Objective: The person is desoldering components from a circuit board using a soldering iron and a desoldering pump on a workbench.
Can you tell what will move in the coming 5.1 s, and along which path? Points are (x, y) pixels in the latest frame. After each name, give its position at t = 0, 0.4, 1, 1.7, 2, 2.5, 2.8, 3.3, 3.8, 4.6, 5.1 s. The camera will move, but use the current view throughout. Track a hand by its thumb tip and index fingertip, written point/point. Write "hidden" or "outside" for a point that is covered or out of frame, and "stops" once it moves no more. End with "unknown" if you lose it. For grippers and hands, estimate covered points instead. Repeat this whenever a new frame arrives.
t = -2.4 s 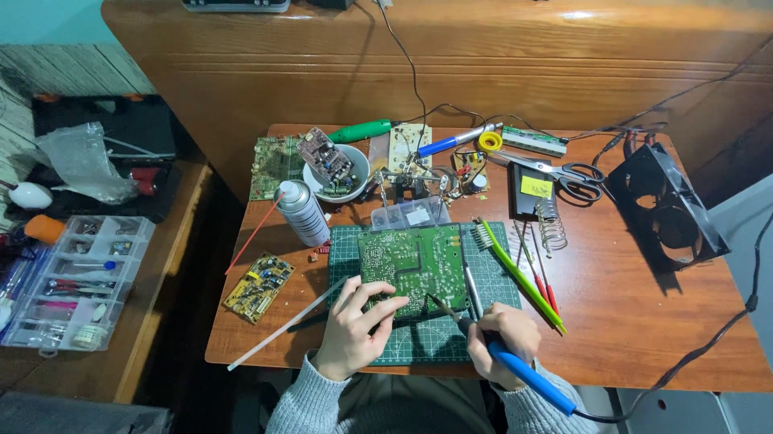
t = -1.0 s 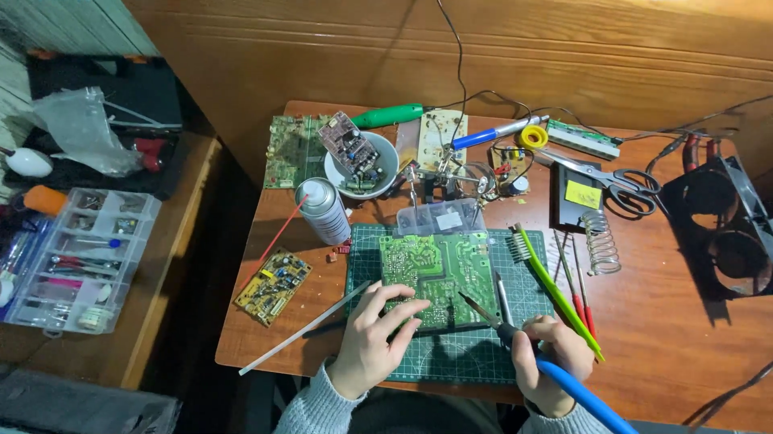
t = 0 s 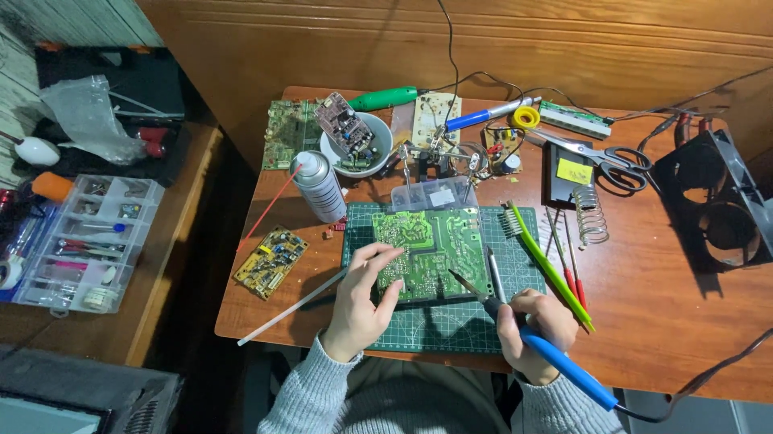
left hand: (399, 281)/(400, 250) (405, 279)/(400, 247) (403, 281)/(414, 263) (404, 281)/(413, 264) (404, 280)/(412, 264) (405, 281)/(417, 269) (408, 283)/(418, 272) (404, 286)/(420, 276) stops
right hand: (504, 305)/(509, 314) (501, 307)/(508, 316) (494, 309)/(502, 320) (487, 310)/(495, 315) (488, 310)/(496, 317) (489, 308)/(499, 316) (497, 310)/(504, 317) stops

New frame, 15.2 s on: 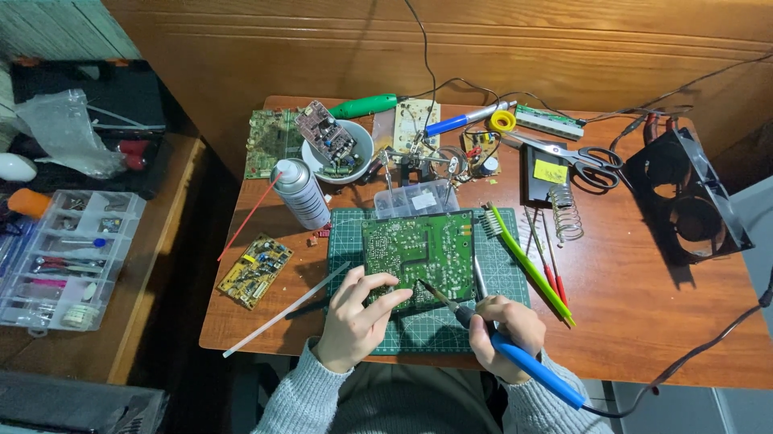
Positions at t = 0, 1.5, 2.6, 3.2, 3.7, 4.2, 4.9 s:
right hand: (472, 316)/(479, 324) (470, 318)/(476, 326) (472, 318)/(478, 327) (469, 319)/(475, 326) (471, 320)/(477, 327) (471, 320)/(478, 329) (486, 308)/(492, 317)

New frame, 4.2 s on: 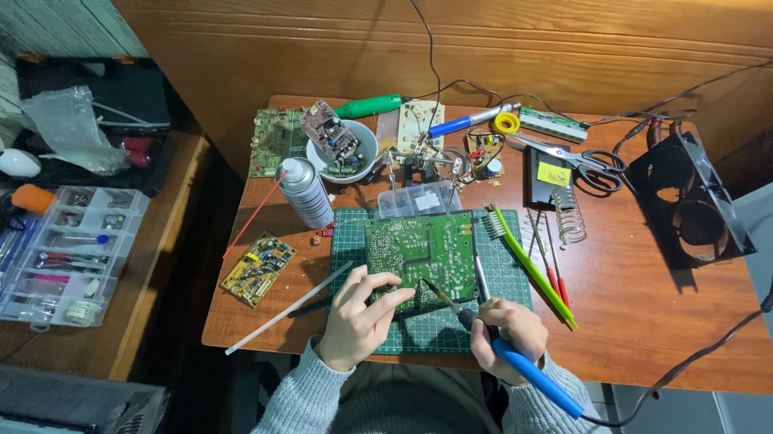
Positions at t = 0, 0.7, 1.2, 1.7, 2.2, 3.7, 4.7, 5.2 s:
blue-handled soldering iron: (499, 345) (513, 335) (510, 325) (509, 325) (512, 327) (512, 328) (507, 338) (511, 344)
right hand: (474, 321)/(481, 330) (490, 309)/(495, 318) (491, 300)/(494, 311) (490, 299)/(492, 311) (493, 299)/(495, 311) (491, 301)/(493, 311) (480, 311)/(488, 322) (485, 317)/(491, 328)

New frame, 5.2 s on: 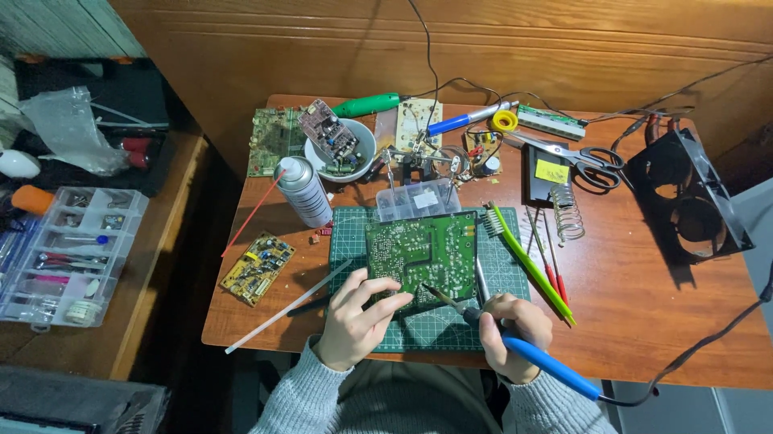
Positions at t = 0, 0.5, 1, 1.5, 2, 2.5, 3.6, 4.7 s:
left hand: (395, 295)/(407, 294) (396, 295)/(408, 294) (395, 295)/(408, 295) (391, 289)/(404, 283) (393, 285)/(399, 271) (408, 299)/(401, 268) (409, 302)/(401, 271) (411, 303)/(403, 276)

